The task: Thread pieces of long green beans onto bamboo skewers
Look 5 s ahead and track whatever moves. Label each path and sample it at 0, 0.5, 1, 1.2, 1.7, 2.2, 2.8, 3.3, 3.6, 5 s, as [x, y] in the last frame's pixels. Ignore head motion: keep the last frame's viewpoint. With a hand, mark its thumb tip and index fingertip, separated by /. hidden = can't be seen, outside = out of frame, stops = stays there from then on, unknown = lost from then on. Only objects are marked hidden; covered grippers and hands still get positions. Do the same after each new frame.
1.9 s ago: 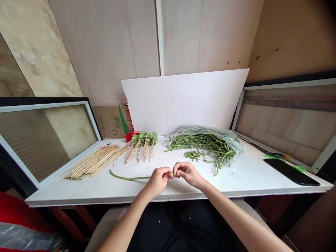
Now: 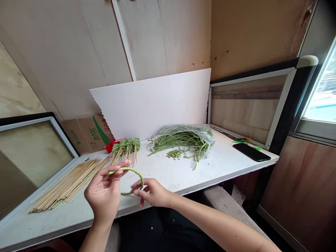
long green bean: [139, 174] [110, 168] [122, 176] [131, 185] [123, 190] [123, 187] [120, 193] [122, 195] [123, 195] [121, 187]
left hand: [122, 167]/[119, 170] [87, 163]/[80, 169] [101, 167]/[93, 166] [133, 168]/[133, 164] [147, 178]/[149, 178] [143, 174]/[145, 177] [148, 175]/[150, 180] [152, 180]/[152, 188] [151, 177]/[154, 181] [147, 175]/[149, 174]
right hand: [133, 194]/[130, 189] [151, 175]/[152, 173] [153, 174]/[156, 172] [149, 180]/[151, 178] [151, 181]/[151, 175] [152, 170]/[154, 168] [150, 175]/[150, 176] [150, 178]/[152, 180] [151, 174]/[153, 174] [146, 174]/[148, 173]

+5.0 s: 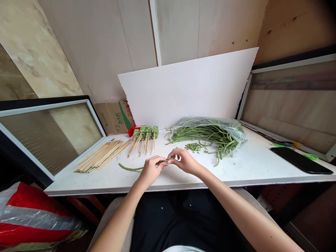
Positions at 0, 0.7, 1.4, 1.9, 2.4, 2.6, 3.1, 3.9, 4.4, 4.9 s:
left hand: [167, 162]/[168, 162] [169, 164]/[169, 171] [162, 164]/[166, 157] [165, 166]/[165, 161] [166, 166]/[167, 168] [164, 167]/[167, 172] [162, 162]/[162, 169] [162, 164]/[163, 157] [165, 166]/[165, 163] [165, 167]/[168, 169]
right hand: [167, 161]/[168, 160] [167, 166]/[168, 166] [175, 164]/[175, 160] [166, 163]/[166, 162] [168, 164]/[166, 166] [171, 165]/[166, 168] [175, 155]/[176, 156] [175, 152]/[173, 156] [169, 159]/[168, 160] [172, 164]/[167, 166]

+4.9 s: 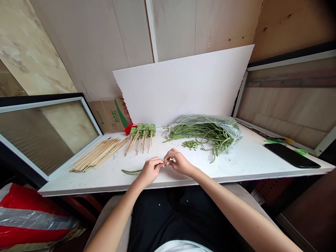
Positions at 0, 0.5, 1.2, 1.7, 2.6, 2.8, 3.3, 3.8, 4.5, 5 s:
long green bean: [141, 171] [142, 169] [142, 170] [142, 171] [142, 170] [143, 170] [144, 170] [146, 170] [148, 169] [149, 167]
left hand: [162, 164]/[165, 166] [164, 166]/[165, 172] [162, 163]/[165, 162] [163, 163]/[164, 156] [162, 163]/[165, 168] [162, 163]/[164, 168] [164, 161]/[167, 163] [161, 164]/[165, 156] [163, 162]/[165, 162] [162, 162]/[165, 166]
right hand: [169, 162]/[164, 164] [164, 165]/[165, 166] [177, 153]/[175, 156] [164, 164]/[163, 161] [165, 163]/[164, 164] [164, 163]/[165, 165] [175, 150]/[172, 151] [179, 150]/[174, 147] [165, 161]/[164, 161] [165, 159]/[165, 161]

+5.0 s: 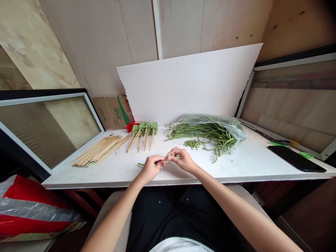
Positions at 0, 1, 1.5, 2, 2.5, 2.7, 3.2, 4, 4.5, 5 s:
long green bean: [151, 165] [150, 165] [155, 163] [153, 165] [156, 163] [158, 162] [159, 161] [161, 163] [163, 164] [158, 159]
left hand: [164, 160]/[167, 164] [164, 162]/[166, 154] [165, 161]/[166, 160] [164, 164]/[167, 168] [163, 160]/[168, 159] [161, 161]/[168, 156] [165, 161]/[166, 154] [166, 162]/[167, 166] [165, 163]/[167, 169] [165, 156]/[166, 157]
right hand: [167, 157]/[167, 159] [168, 162]/[167, 157] [165, 162]/[165, 159] [168, 160]/[167, 163] [179, 147]/[176, 148] [183, 150]/[180, 150] [168, 161]/[167, 157] [170, 159]/[167, 161] [166, 161]/[167, 163] [173, 149]/[172, 149]

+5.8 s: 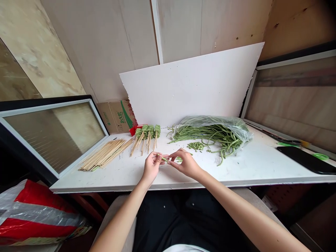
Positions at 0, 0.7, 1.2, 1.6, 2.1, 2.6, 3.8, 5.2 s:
long green bean: [163, 159] [168, 162] [165, 163] [165, 163] [166, 165] [166, 165] [167, 164] [163, 158]
left hand: [163, 154]/[162, 156] [170, 164]/[170, 163] [168, 162]/[169, 165] [168, 163]/[168, 169] [168, 166]/[167, 174] [170, 165]/[168, 173] [169, 164]/[169, 167] [162, 155]/[163, 155]
right hand: [168, 162]/[168, 159] [170, 160]/[169, 160] [169, 163]/[168, 161] [168, 163]/[168, 163] [175, 164]/[169, 167] [169, 162]/[169, 165] [168, 163]/[168, 164] [177, 155]/[177, 153]

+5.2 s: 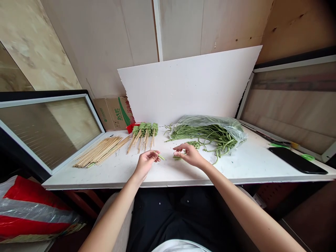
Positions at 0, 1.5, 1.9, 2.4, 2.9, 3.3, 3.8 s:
short green bean piece: hidden [169, 155] [167, 155] [167, 155] [167, 156] [170, 151] [181, 142]
bamboo skewer: hidden hidden hidden hidden [109, 150] [112, 143] [132, 140]
left hand: [159, 152]/[159, 153] [142, 148]/[145, 153] [110, 159]/[110, 157] [107, 161]/[109, 161] [103, 165]/[106, 163] [104, 161]/[105, 157] [137, 154]/[138, 156]
right hand: [174, 153]/[173, 151] [171, 154]/[171, 155] [170, 155]/[170, 156] [170, 155]/[169, 156] [170, 156]/[170, 156] [173, 152]/[173, 153] [183, 142]/[181, 141]

